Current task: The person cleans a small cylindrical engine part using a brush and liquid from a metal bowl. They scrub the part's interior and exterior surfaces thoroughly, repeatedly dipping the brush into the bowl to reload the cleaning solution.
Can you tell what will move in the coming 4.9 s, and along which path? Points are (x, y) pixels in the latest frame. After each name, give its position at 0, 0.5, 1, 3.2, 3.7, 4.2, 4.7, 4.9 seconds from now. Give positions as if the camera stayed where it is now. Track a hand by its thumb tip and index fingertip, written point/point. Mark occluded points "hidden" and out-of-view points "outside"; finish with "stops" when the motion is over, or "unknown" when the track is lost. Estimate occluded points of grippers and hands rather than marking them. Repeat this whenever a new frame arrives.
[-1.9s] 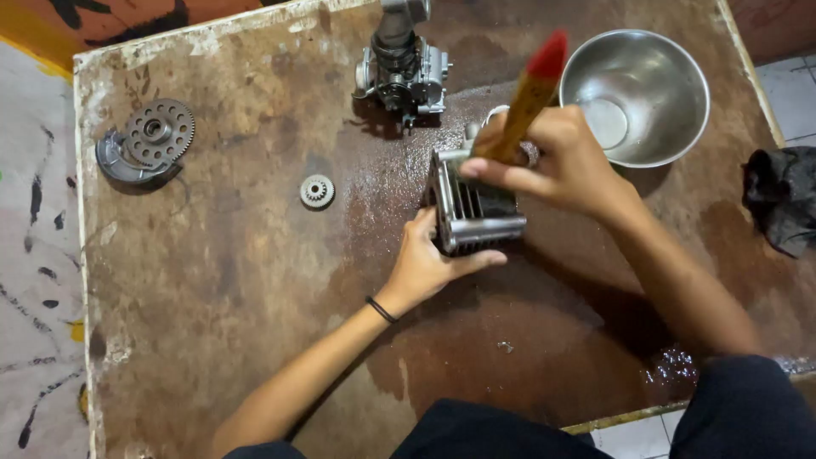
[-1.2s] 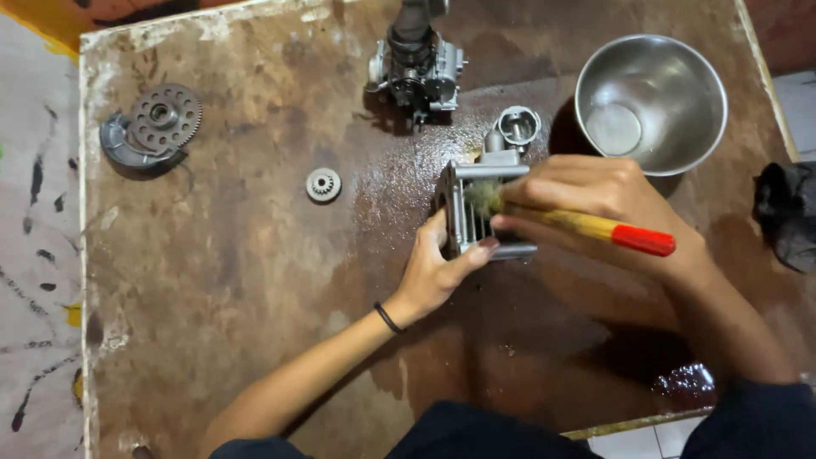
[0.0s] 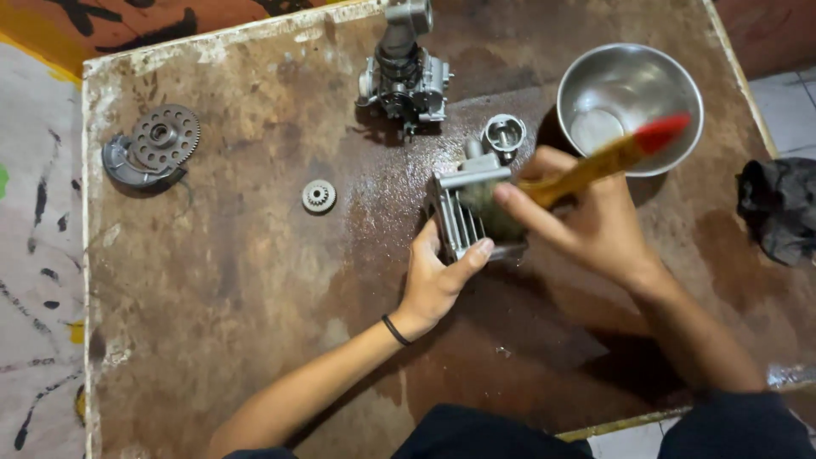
paintbrush with red-tipped yellow handle: (576, 176) (637, 165) (598, 184) hidden (729, 64) (634, 93) (524, 187) (513, 197)
finned metal engine cylinder block: (474, 212) (457, 207) (341, 213) (236, 77) stops
small cylindrical metal piston: (504, 135) (504, 135) (504, 135) (504, 135) (504, 135) (499, 150) (472, 206) (474, 210)
left hand: (486, 245)/(476, 219) (445, 226)/(457, 201) (292, 217)/(326, 213) (175, 52)/(143, 47) (468, 220)/(455, 182) (515, 169)/(485, 133) (487, 229)/(471, 189) (486, 231)/(474, 188)
right hand: (503, 195)/(517, 186) (550, 190)/(560, 185) (543, 209)/(552, 198) (243, 33)/(268, 31) (696, 71)/(707, 64) (613, 120)/(612, 104) (504, 211)/(496, 186) (490, 213)/(492, 196)

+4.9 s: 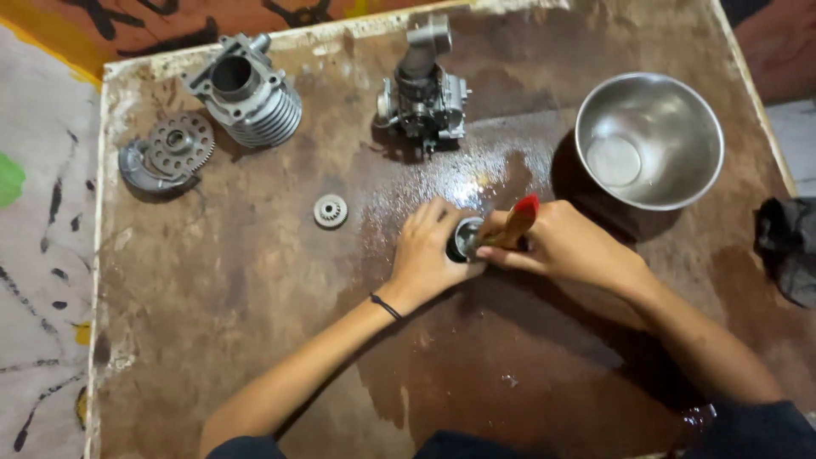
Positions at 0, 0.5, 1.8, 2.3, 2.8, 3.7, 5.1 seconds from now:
paintbrush with red-tipped yellow handle: (506, 231) (534, 209) (489, 242) (482, 248) (485, 226) (486, 225) (477, 235)
small cylindrical metal piston: (468, 240) (470, 237) (454, 249) (453, 255) (465, 251) stops
left hand: (480, 259)/(470, 215) (483, 256)/(476, 212) (464, 274)/(463, 227) stops
right hand: (483, 245)/(486, 227) (493, 231)/(491, 209) (467, 264)/(473, 249) (471, 260)/(471, 248) (466, 252)/(468, 236) (469, 249)/(465, 234) (461, 257)/(464, 241)

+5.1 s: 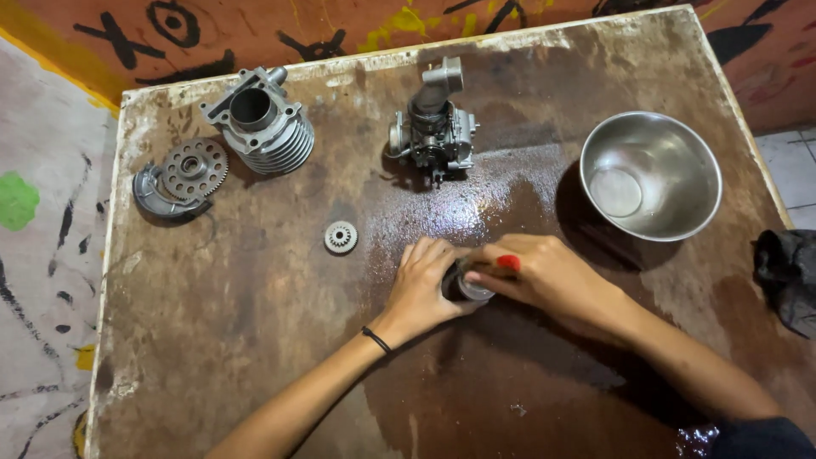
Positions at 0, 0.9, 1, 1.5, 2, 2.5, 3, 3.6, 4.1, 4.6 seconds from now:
paintbrush with red-tipped yellow handle: (490, 269) (481, 284) (485, 288) (493, 280) (487, 278) (488, 266) (488, 286) (484, 304) (492, 263) (482, 280)
right hand: (474, 290)/(476, 274) (471, 294)/(479, 278) (472, 301)/(480, 285) (476, 297)/(476, 279) (480, 291)/(476, 273) (477, 285)/(482, 270) (482, 301)/(475, 284) (472, 309)/(466, 291) (478, 285)/(476, 269) (469, 296)/(469, 278)

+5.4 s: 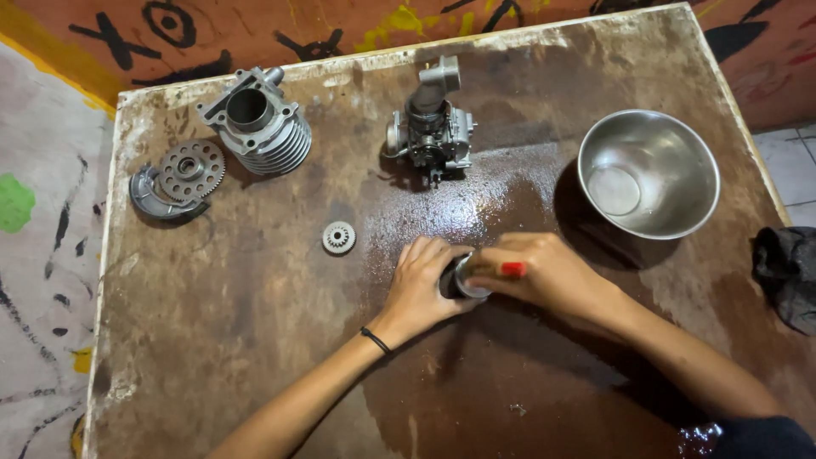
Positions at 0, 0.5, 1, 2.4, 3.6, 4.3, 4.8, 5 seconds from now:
paintbrush with red-tipped yellow handle: (491, 269) (505, 261) (505, 263) (510, 258) (518, 265) (518, 272) (514, 270) (508, 259)
right hand: (477, 290)/(473, 269) (489, 283)/(482, 265) (489, 282)/(484, 265) (487, 282)/(496, 264) (511, 280)/(504, 258) (502, 290)/(497, 265) (501, 289)/(499, 267) (492, 281)/(493, 263)

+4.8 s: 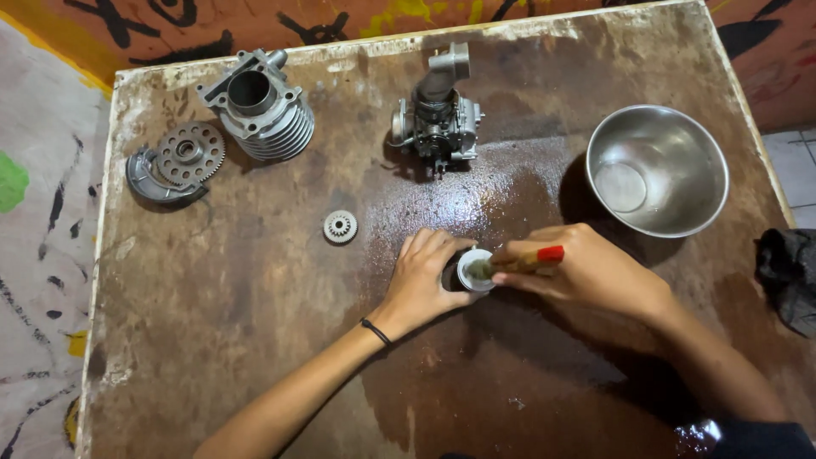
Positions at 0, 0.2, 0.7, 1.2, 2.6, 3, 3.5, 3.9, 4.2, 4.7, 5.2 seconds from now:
paintbrush with red-tipped yellow handle: (518, 263) (512, 251) (508, 251) (506, 266) (478, 275) (514, 253) (524, 250) (524, 263) (522, 259) (525, 265) (516, 257)
right hand: (505, 281)/(503, 259) (495, 273)/(497, 255) (493, 273)/(500, 261) (492, 286)/(496, 270) (480, 296)/(479, 278) (502, 275)/(504, 259) (505, 271)/(505, 251) (508, 284)/(503, 263) (508, 282)/(505, 261) (510, 282)/(506, 261) (500, 281)/(502, 260)

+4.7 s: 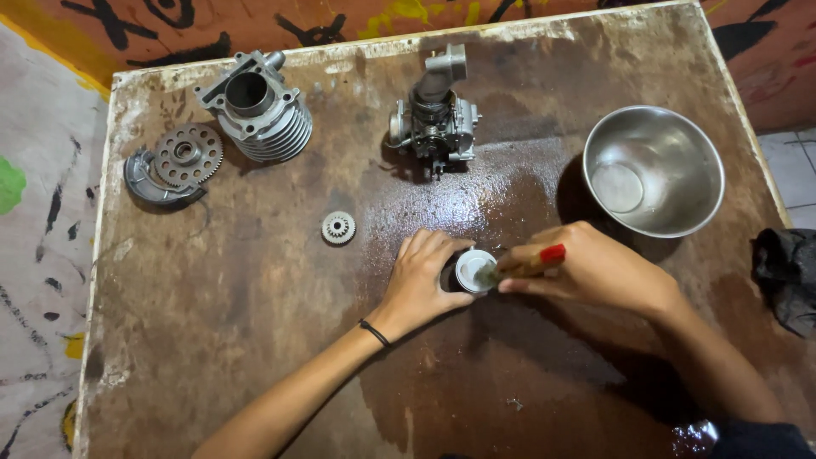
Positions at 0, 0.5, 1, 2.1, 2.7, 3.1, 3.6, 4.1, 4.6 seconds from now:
paintbrush with red-tipped yellow handle: (523, 265) (514, 258) (513, 252) (493, 265) (486, 275) (494, 283) (501, 265) (511, 257) (513, 265)
right hand: (508, 283)/(504, 262) (498, 281)/(500, 260) (496, 277)/(499, 258) (477, 283)/(491, 270) (473, 290)/(482, 273) (478, 296)/(472, 277) (482, 286)/(484, 267) (491, 281)/(489, 262) (497, 283)/(499, 264)

